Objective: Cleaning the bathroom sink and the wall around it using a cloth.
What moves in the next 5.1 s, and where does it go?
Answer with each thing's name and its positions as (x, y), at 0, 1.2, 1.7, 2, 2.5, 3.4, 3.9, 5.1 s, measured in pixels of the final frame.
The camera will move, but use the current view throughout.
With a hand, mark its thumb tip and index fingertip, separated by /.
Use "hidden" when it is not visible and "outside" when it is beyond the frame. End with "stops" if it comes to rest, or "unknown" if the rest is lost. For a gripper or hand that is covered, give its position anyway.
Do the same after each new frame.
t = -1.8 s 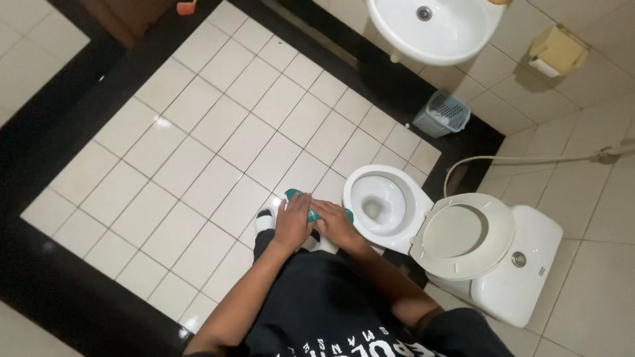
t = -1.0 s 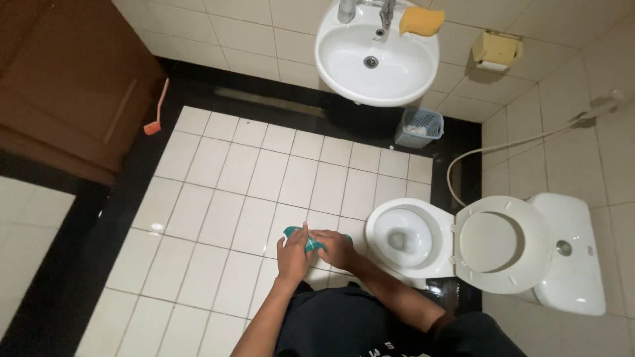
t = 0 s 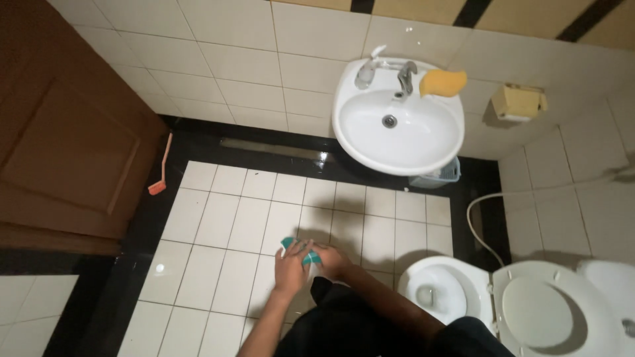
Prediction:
green checked cloth: (303, 253) (257, 164) (282, 147) (288, 135) (279, 129) (315, 138) (322, 121) (304, 148)
left hand: (305, 264)/(311, 242) (260, 170)/(267, 160) (279, 159)/(287, 151) (283, 146)/(298, 134) (276, 137)/(288, 132) (293, 127)/(297, 128) (284, 127)/(288, 128) (283, 147)/(283, 149)
right hand: (317, 262)/(307, 248) (267, 171)/(265, 168) (286, 161)/(289, 153) (296, 146)/(296, 140) (285, 139)/(286, 138) (314, 135)/(318, 143) (325, 112)/(335, 122) (305, 142)/(307, 150)

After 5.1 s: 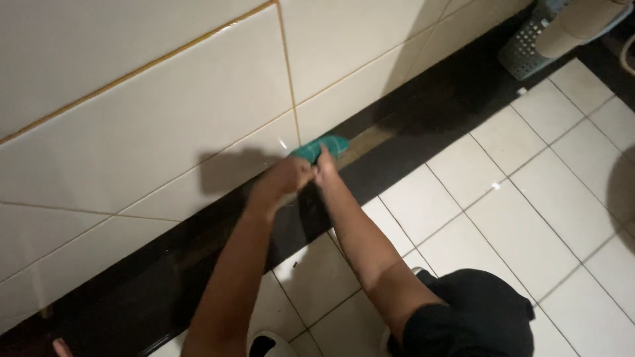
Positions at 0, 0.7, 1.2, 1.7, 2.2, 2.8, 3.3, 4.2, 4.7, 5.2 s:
green checked cloth: (320, 150) (368, 76) (344, 79) (329, 157) (312, 180) (319, 129) (280, 101) (278, 152) (289, 186) (312, 196)
left hand: (312, 177)/(310, 178) (303, 176)/(298, 178) (304, 179)/(309, 180) (290, 177)/(293, 168) (288, 177)/(285, 190) (284, 208)/(278, 208) (285, 190)/(277, 200) (259, 187)/(257, 180) (297, 218)/(286, 204) (314, 226)/(305, 208)
right hand: (322, 139)/(324, 150) (370, 64)/(368, 59) (325, 86)/(340, 65) (328, 145)/(333, 152) (309, 175)/(306, 181) (313, 118)/(314, 122) (248, 119)/(252, 109) (286, 181)/(269, 174) (299, 215)/(286, 201) (313, 225)/(311, 203)

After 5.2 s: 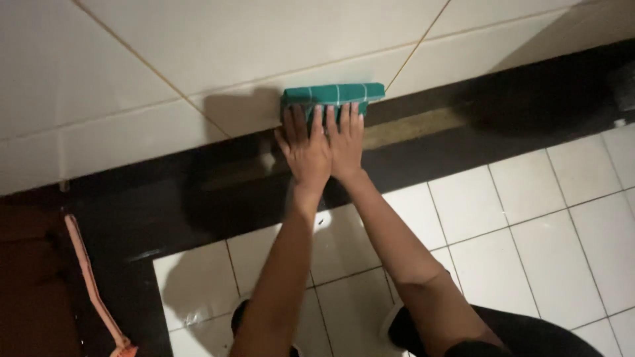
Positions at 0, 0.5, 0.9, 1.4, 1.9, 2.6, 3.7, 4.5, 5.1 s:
green checked cloth: (331, 100) (328, 92) (326, 27) outside (297, 95) (289, 110) outside (274, 47) (284, 127)
left hand: (321, 129)/(321, 106) (312, 120)/(312, 99) (315, 48)/(310, 10) (294, 32)/(312, 2) (290, 125)/(280, 101) (290, 146)/(270, 115) (255, 28)/outside (274, 73)/(262, 52) (278, 149)/(277, 129)
right hand: (319, 132)/(326, 107) (320, 118)/(325, 94) (318, 48)/(342, 0) (300, 56)/(328, 6) (297, 126)/(292, 98) (298, 144)/(291, 112) (268, 35)/outside (273, 80)/(268, 49) (285, 149)/(278, 127)

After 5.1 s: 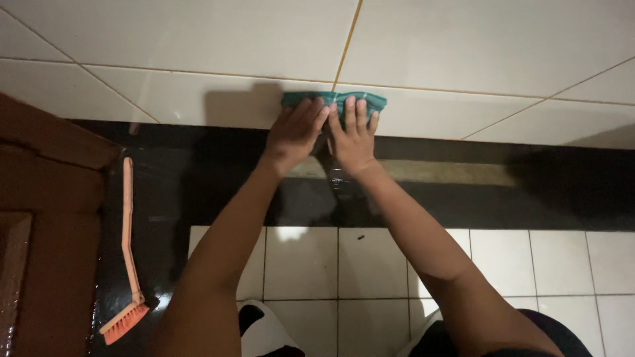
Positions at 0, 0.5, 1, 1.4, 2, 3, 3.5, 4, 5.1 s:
green checked cloth: (334, 105) (324, 129) (319, 131) (318, 132) (313, 119) (313, 128) (312, 134) (311, 133) (296, 120)
left hand: (321, 125)/(330, 106) (312, 148)/(322, 131) (311, 154)/(315, 131) (307, 148)/(315, 128) (313, 137)/(304, 151) (291, 146)/(285, 143) (289, 144)/(310, 138) (289, 145)/(310, 140) (315, 114)/(287, 120)
right hand: (328, 127)/(329, 104) (334, 147)/(321, 129) (332, 147)/(316, 129) (332, 146)/(315, 129) (328, 142)/(315, 117) (325, 134)/(342, 152) (320, 152)/(336, 165) (338, 151)/(312, 141) (331, 144)/(320, 133)

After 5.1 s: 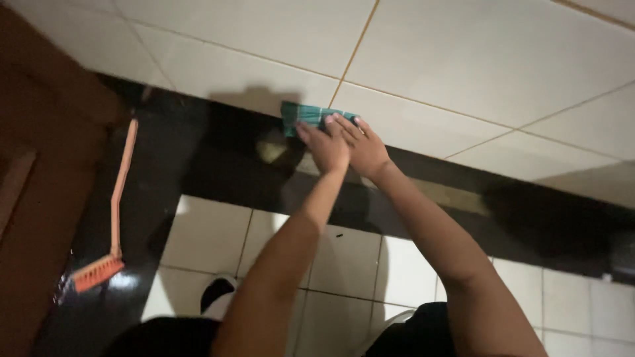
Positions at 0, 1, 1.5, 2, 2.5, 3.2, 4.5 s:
green checked cloth: (315, 120) (299, 103) (278, 65) outside outside (204, 19) (127, 20)
left hand: (333, 119)/(305, 121) (321, 99)/(293, 87) (325, 69)/(305, 44) outside outside outside (135, 10)/outside
right hand: (343, 147)/(335, 135) (347, 150)/(356, 150) (337, 132)/(345, 134) (292, 96)/(279, 85) (259, 56)/(251, 42) (209, 68)/(211, 60) (261, 188)/(273, 189)

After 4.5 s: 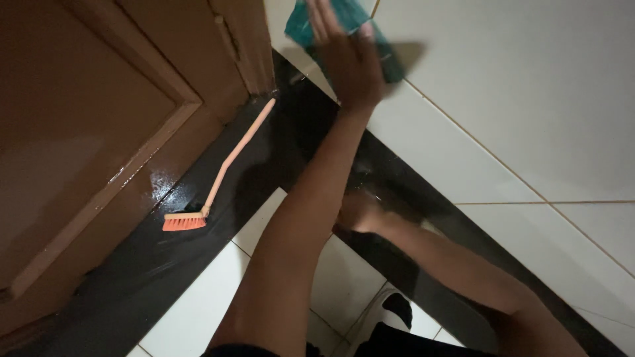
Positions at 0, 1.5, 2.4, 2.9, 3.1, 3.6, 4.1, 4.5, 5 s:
green checked cloth: (342, 35) (318, 36) (310, 37) (312, 45) (308, 53) (284, 25) outside outside (292, 29)
left hand: (360, 30)/outside (325, 21)/outside (303, 24)/(278, 17) (306, 27)/(295, 26) (301, 42)/(292, 30) (281, 15)/(293, 20) outside outside (292, 30)/(275, 26)
right hand: (341, 214)/(354, 220) (357, 191)/(368, 190) (359, 189)/(353, 178) (360, 192)/(352, 181) (360, 193)/(352, 182) (359, 193)/(361, 189) (361, 195)/(357, 187) (361, 194)/(357, 185) (357, 195)/(368, 198)

